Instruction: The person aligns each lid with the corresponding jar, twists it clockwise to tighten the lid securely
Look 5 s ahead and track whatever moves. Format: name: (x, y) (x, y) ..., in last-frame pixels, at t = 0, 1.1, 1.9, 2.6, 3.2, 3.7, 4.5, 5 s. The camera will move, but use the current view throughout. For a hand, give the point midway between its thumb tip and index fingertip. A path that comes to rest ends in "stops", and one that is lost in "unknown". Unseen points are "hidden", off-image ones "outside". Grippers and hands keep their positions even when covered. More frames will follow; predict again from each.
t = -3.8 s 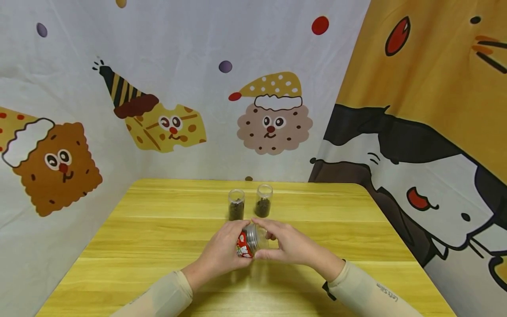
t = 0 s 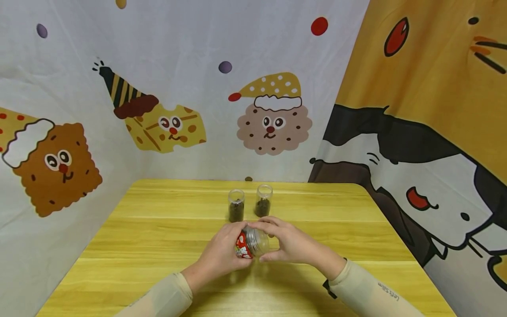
right hand: (255, 244) (254, 242) (254, 240) (254, 237) (253, 235) (254, 233) (254, 233) (255, 241)

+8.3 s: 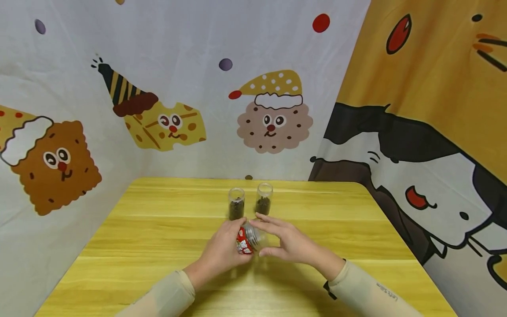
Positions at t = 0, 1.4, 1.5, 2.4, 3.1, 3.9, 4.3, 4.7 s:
right hand: (255, 240) (255, 231) (254, 230) (258, 227) (261, 227) (257, 234) stops

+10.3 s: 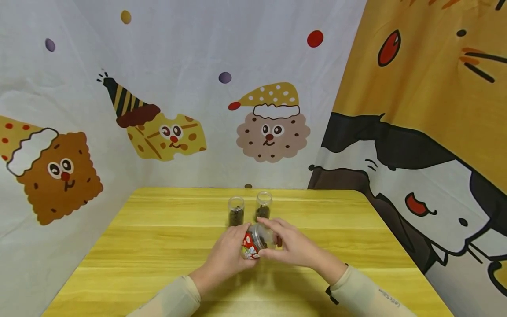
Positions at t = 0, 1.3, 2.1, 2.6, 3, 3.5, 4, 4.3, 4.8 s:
wide clear jar with red label: (252, 244) (256, 245) (288, 230) (300, 222) (302, 219) (300, 213) stops
large clear plastic lid: (265, 237) (263, 237) (290, 222) (300, 215) (303, 212) (300, 206) stops
left hand: (255, 244) (260, 245) (288, 230) (300, 225) (302, 222) (299, 219) (302, 227) (299, 239) (259, 238)
right hand: (259, 237) (259, 235) (313, 224) (319, 222) (321, 222) (321, 223) (323, 225) (323, 222) (318, 217)

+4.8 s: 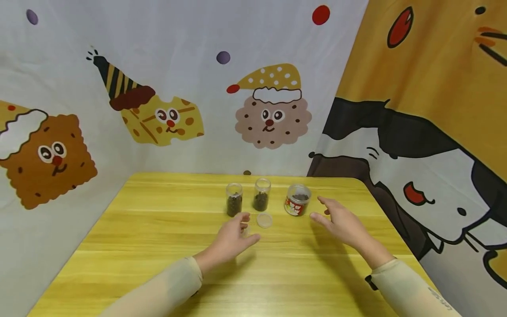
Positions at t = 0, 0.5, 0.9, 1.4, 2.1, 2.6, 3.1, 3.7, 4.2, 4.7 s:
small clear plastic lid: (265, 220) (265, 220) (265, 220) (265, 220) (265, 220) (267, 221) (268, 221) (267, 221) (267, 221) (279, 218)
left hand: (257, 226) (245, 222) (251, 220) (254, 206) (262, 193) (265, 191) (266, 192) (266, 194) (266, 194) (274, 194)
right hand: (317, 206) (289, 200) (277, 199) (272, 213) (268, 220) (266, 225) (265, 225) (267, 226) (267, 224) (277, 220)

